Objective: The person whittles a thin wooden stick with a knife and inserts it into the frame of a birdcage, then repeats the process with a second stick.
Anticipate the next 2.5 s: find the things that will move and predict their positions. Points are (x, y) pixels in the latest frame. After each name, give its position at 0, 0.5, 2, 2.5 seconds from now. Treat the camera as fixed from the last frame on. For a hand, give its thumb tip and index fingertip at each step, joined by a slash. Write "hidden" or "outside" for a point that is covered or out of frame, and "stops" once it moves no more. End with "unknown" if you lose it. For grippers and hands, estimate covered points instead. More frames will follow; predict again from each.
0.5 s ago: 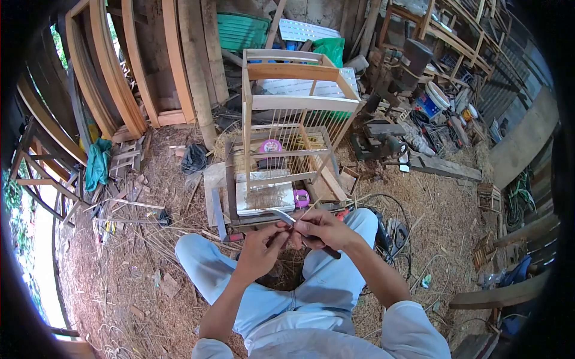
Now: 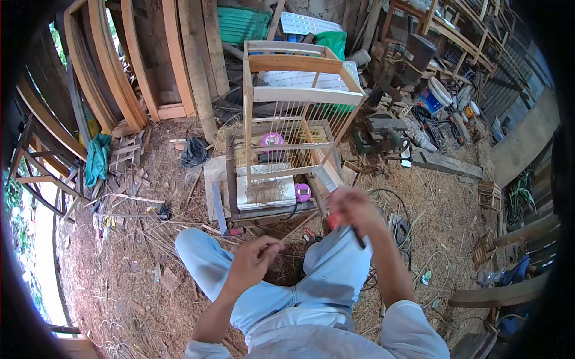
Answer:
knife with dark handle: (342, 206) (331, 210) (378, 177) (328, 218)
thin wooden stick: (296, 230) (295, 219) (305, 218) (301, 221)
left hand: (276, 245)/(280, 243) (276, 234)/(279, 231) (262, 250)/(267, 254) (276, 235)/(282, 233)
right hand: (343, 187)/(335, 195) (326, 190)/(314, 192) (376, 161)/(360, 162) (318, 205)/(304, 211)

